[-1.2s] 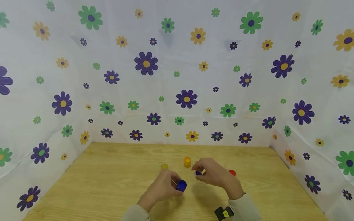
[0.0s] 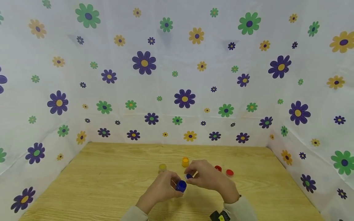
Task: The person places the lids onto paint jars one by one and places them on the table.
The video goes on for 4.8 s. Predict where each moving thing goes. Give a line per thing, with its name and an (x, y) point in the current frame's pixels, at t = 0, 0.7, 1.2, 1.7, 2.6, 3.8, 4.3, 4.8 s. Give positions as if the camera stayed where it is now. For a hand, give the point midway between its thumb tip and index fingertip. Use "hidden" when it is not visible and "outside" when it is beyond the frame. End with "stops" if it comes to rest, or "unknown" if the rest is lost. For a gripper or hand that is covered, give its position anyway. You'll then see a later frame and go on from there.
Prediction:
blue jar lid: (189, 177) (186, 179) (184, 181) stops
right hand: (180, 175) (178, 177) (175, 179) (175, 180) (175, 180) (176, 180) (175, 178) (176, 181)

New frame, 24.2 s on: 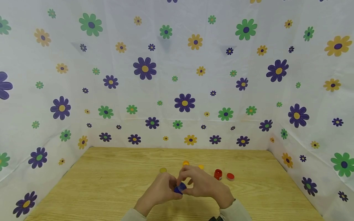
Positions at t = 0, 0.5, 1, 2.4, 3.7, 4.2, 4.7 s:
blue paint jar: (178, 190) (178, 190) (178, 189) (179, 191) (170, 192) stops
blue jar lid: (182, 187) (183, 187) (182, 186) (183, 188) (170, 189) stops
left hand: (177, 189) (177, 188) (177, 189) (178, 189) (167, 189) (167, 189) (178, 176)
right hand: (174, 185) (175, 186) (174, 184) (175, 185) (189, 165) (196, 162) (211, 160)

